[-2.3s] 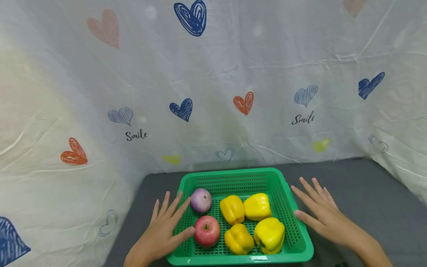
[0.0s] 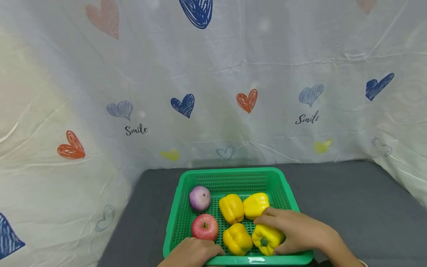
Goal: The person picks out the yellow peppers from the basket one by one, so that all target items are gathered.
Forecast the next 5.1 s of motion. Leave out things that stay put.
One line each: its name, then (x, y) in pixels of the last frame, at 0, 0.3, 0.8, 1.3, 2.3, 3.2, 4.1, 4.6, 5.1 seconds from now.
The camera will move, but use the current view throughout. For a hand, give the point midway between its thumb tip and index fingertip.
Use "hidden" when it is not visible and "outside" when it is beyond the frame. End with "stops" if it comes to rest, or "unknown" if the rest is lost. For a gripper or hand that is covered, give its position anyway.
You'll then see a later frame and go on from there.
yellow bell pepper: (268, 238) (268, 235) (270, 218) (276, 204) (300, 165) (295, 195) (293, 189) (297, 183) (300, 184)
right hand: (262, 240) (264, 236) (267, 220) (275, 204) (303, 165) (294, 178) (294, 183) (299, 177) (304, 180)

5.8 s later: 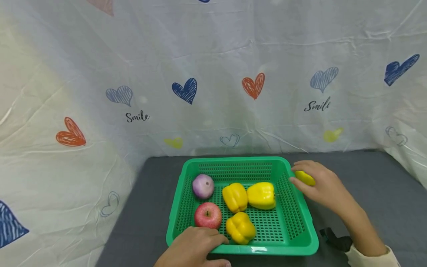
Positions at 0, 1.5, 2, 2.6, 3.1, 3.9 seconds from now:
yellow bell pepper: (262, 196) (266, 197) (272, 197) (271, 198) (271, 199) (275, 199)
right hand: (290, 177) (265, 197) (265, 193) (262, 198) (262, 197) (265, 195)

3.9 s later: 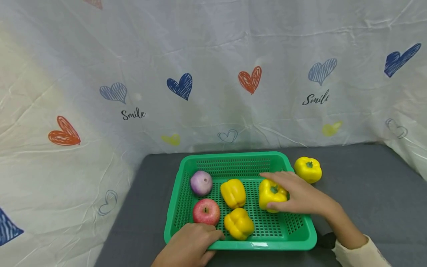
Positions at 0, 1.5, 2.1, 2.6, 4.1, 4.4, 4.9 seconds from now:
yellow bell pepper: (273, 195) (286, 190) (293, 189) (297, 185) (333, 167) (334, 166) (341, 164)
right hand: (263, 191) (282, 188) (290, 186) (294, 183) (329, 165) (329, 164) (335, 162)

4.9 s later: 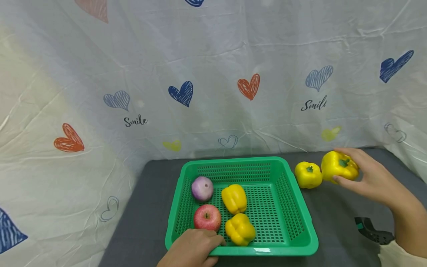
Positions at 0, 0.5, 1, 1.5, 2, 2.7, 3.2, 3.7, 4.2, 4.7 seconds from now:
yellow bell pepper: (340, 168) (340, 168) (341, 170) (340, 173) (338, 176) stops
right hand: (334, 166) (334, 166) (335, 168) (334, 169) (332, 172) (330, 173) (322, 173) (289, 193) (265, 219) (246, 236)

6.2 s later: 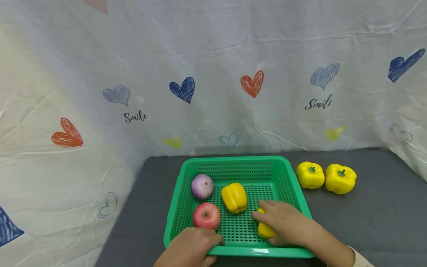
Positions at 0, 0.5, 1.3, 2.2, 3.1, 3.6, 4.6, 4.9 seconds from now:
yellow bell pepper: (268, 223) (265, 219) (277, 215) (291, 209) (319, 201) (328, 198) (318, 203) (323, 207)
right hand: (261, 231) (258, 224) (267, 219) (283, 208) (309, 198) (316, 196) (306, 201) (305, 197)

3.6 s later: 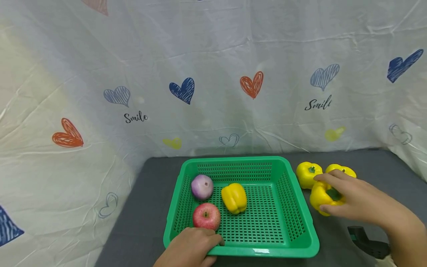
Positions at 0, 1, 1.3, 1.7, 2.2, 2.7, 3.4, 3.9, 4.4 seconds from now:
yellow bell pepper: (328, 197) (317, 203) stops
yellow bell pepper: (234, 199) (234, 199) (234, 199) (234, 199) (234, 199) (234, 199) (234, 199) (233, 210) (239, 215)
right hand: (316, 196) (306, 201) (305, 197) (303, 197) (289, 188) (257, 195) (229, 197) (232, 217) (232, 225)

